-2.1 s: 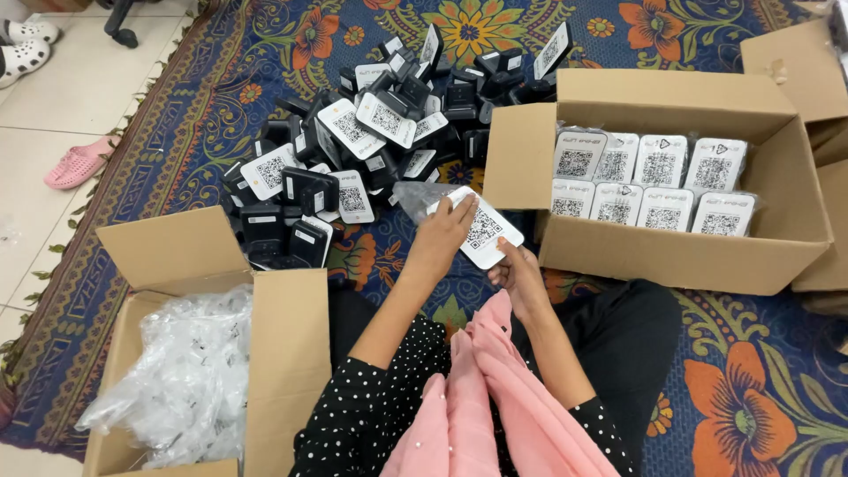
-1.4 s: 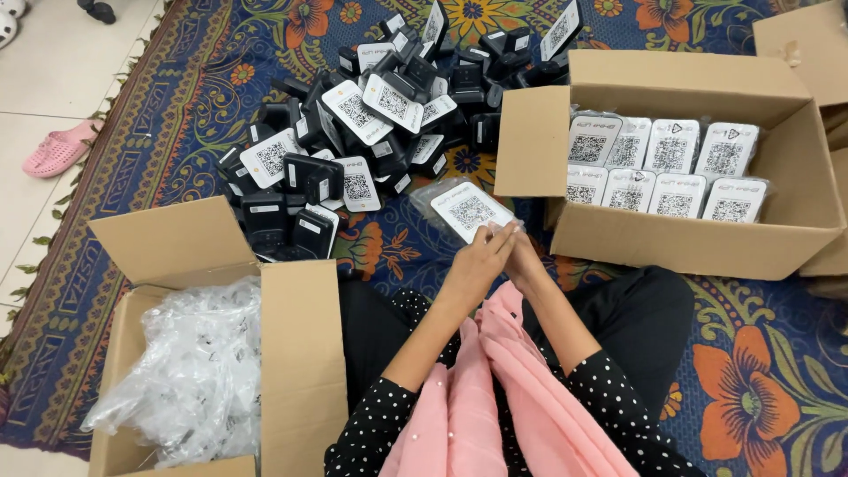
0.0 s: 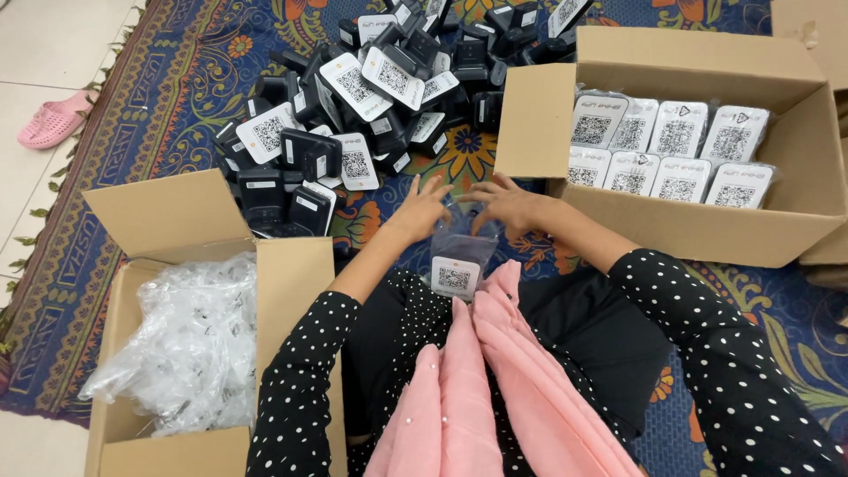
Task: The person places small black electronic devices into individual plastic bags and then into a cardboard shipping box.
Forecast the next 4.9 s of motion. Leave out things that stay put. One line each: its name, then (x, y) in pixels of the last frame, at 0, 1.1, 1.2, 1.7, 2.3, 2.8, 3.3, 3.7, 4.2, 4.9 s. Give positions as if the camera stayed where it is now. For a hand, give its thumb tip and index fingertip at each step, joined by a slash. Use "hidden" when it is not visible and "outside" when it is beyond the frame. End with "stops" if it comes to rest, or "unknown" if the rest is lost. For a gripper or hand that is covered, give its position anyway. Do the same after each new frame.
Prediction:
black device with white QR code face: (454, 274) (460, 270) (461, 272) (462, 274) (463, 273) (462, 267) (467, 238) (511, 175) (705, 125) (699, 109)
clear plastic bag: (460, 260) (459, 244) (458, 246) (461, 258) (463, 261) (464, 261) (471, 235) (508, 172) (708, 117) (700, 103)
left hand: (427, 222)/(447, 225) (424, 231)/(429, 228) (423, 229)/(431, 229) (450, 233)/(448, 233) (449, 242)/(446, 228) (466, 253)/(462, 235) (441, 223)/(435, 222) (460, 206)/(457, 191) (606, 162)/(597, 137) (617, 156)/(618, 140)
right hand: (511, 243)/(474, 237) (488, 226)/(478, 227) (488, 224)/(478, 228) (469, 229)/(466, 226) (460, 244)/(461, 236) (461, 231)/(463, 240) (502, 212)/(503, 219) (497, 199)/(514, 172) (648, 166)/(686, 120) (639, 167)/(667, 132)

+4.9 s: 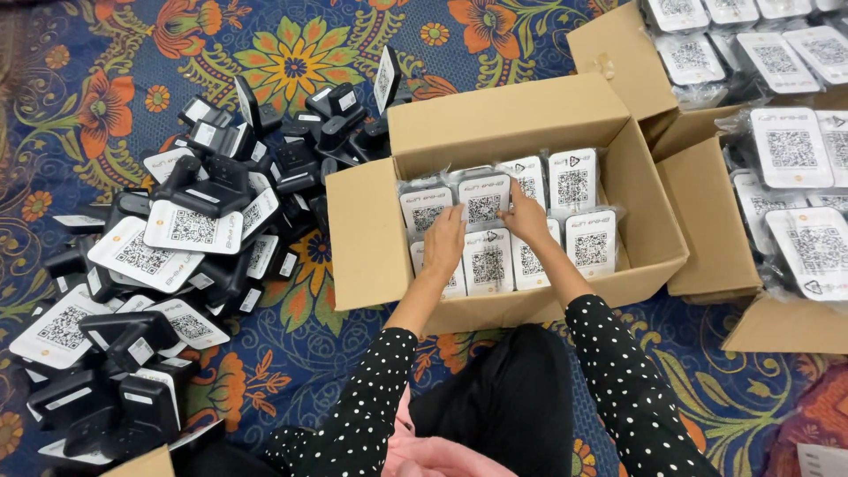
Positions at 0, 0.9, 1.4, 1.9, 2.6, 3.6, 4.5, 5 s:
black device with white QR code face: (484, 203) (508, 205) stops
clear plastic bag: (482, 197) (508, 203) stops
clear plastic bag: hidden hidden hidden outside (279, 404) (310, 374) (173, 406) (178, 416)
left hand: (464, 221)/(461, 205) (214, 355)/(192, 337) outside outside (212, 412)/(222, 393) (301, 433)/(307, 428) outside/(126, 455) outside/(139, 455)
right hand: (498, 215)/(511, 175) (220, 342)/(212, 305) outside outside (317, 384)/(319, 385) (358, 342)/(349, 337) (267, 416)/(264, 409) (212, 427)/(192, 406)

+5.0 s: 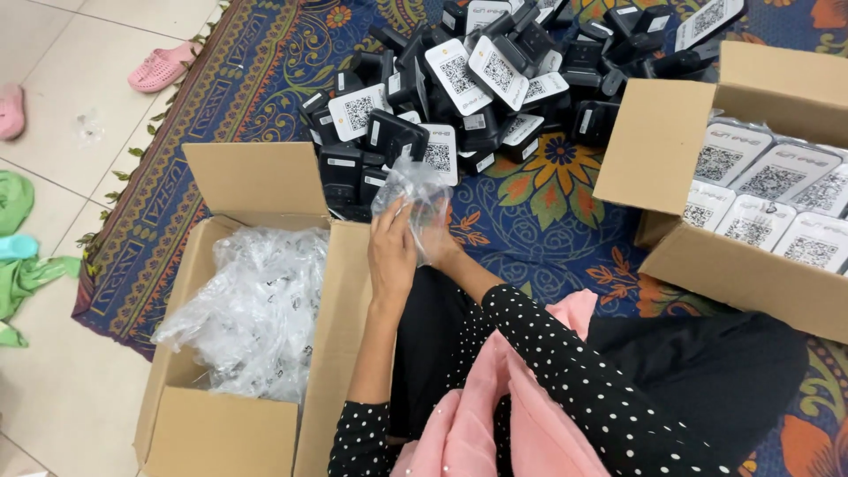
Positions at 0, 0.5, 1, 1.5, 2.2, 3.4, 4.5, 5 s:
black device with white QR code face: hidden hidden (591, 230) (622, 210) (581, 229) (579, 202) (598, 211) (568, 200)
clear plastic bag: (413, 201) (407, 191) (490, 191) (528, 184) (531, 147) (578, 138) (577, 159) (552, 153)
left hand: (405, 227)/(409, 203) (412, 223)/(415, 197) (502, 203)/(531, 165) (562, 198)/(599, 169) (552, 211)/(609, 181) (598, 257)/(620, 233) (590, 245)/(592, 215) (628, 234)/(645, 202)
right hand: (408, 232)/(403, 207) (420, 233)/(412, 209) (629, 248)/(621, 253) (686, 241)/(663, 233) (624, 245)/(612, 248) (625, 245)/(611, 246) (637, 241)/(621, 237) (614, 244)/(607, 237)

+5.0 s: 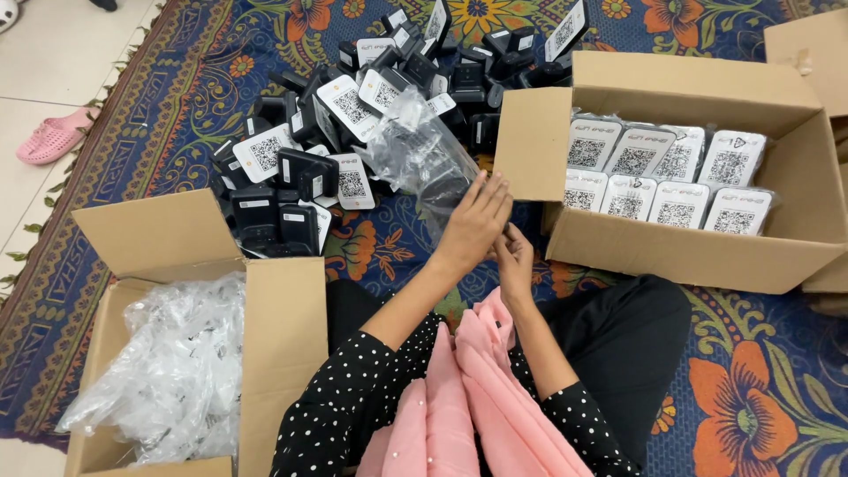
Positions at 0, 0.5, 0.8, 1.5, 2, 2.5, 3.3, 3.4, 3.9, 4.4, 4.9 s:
black device with white QR code face: (453, 199) (457, 197) (454, 196) (454, 196) (461, 260) (451, 281) (447, 218) (442, 218) (457, 208) (459, 216) (455, 222)
clear plastic bag: (421, 159) (448, 177) (454, 189) (457, 203) (460, 252) (450, 272) (446, 200) (447, 204) (457, 193) (457, 201) (453, 202)
left hand: (497, 219)/(503, 188) (517, 262)/(535, 236) (520, 275)/(540, 247) (474, 268)/(476, 250) (478, 247)/(465, 238) (420, 261)/(444, 253) (432, 165)/(435, 164) (458, 154)/(464, 152) (392, 192)/(388, 160) (439, 194)/(436, 190) (398, 187)/(393, 180)
right hand: (493, 230)/(487, 225) (490, 241)/(485, 220) (490, 237)/(486, 221) (481, 203)/(475, 203) (459, 230)/(457, 228) (496, 254)/(466, 255) (464, 217)/(471, 208) (446, 214)/(452, 209) (503, 194)/(512, 172) (478, 192)/(482, 187) (501, 158)/(504, 154)

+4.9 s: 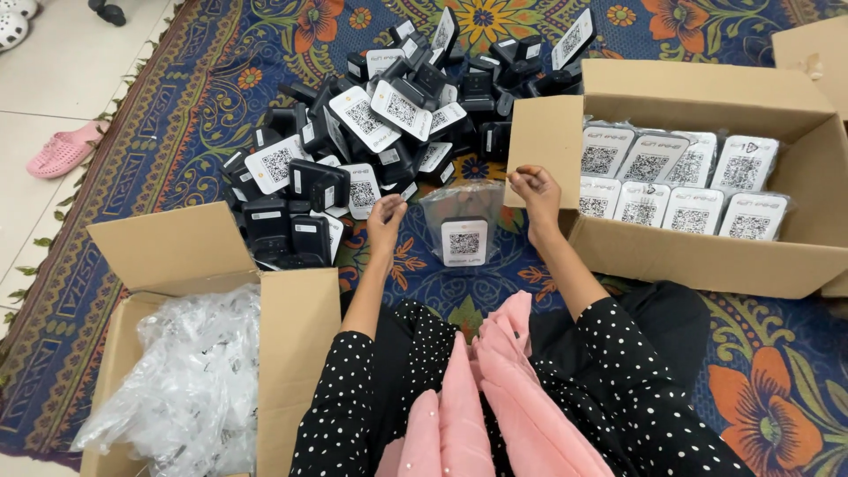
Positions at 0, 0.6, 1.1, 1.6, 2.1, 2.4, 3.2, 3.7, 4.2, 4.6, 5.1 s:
black device with white QR code face: (464, 241) (460, 245) (462, 248) (460, 244) (463, 247) (466, 246) (447, 191) (654, 165) (745, 151) (720, 159) (723, 157)
clear plastic bag: (462, 221) (460, 225) (465, 236) (462, 232) (464, 239) (466, 241) (443, 186) (650, 155) (743, 145) (718, 155) (721, 152)
left hand: (406, 205)/(401, 198) (423, 209)/(429, 212) (459, 213)/(456, 209) (454, 236)/(448, 207) (458, 210)/(454, 209) (468, 219)/(466, 210) (427, 211)/(418, 203) (607, 188)/(597, 163) (701, 160)/(695, 149) (672, 157)/(716, 126) (630, 166)/(666, 133)
right hand: (511, 177)/(514, 173) (492, 202)/(488, 202) (477, 209)/(474, 206) (470, 224)/(468, 216) (463, 215)/(469, 213) (468, 213)/(469, 210) (463, 208)/(483, 190) (656, 179)/(694, 136) (744, 164)/(776, 126) (711, 175)/(731, 136) (709, 164)/(763, 126)

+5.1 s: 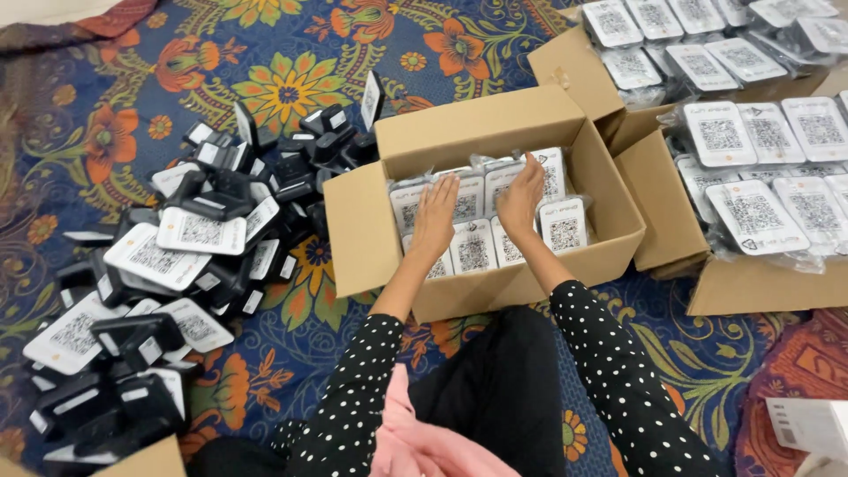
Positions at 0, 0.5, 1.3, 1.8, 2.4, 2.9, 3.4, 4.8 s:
clear plastic bag: hidden hidden outside outside (88, 436) (193, 367) (343, 317) (325, 314)
left hand: (437, 216)/(454, 180) (118, 368)/(103, 340) outside outside outside (132, 381)/(107, 381) (313, 313)/(311, 298) (281, 306)/(292, 288)
right hand: (503, 192)/(526, 153) (171, 313)/(149, 288) outside outside (135, 375)/(140, 381) (231, 323)/(235, 330) (358, 284)/(367, 283) (319, 302)/(313, 285)

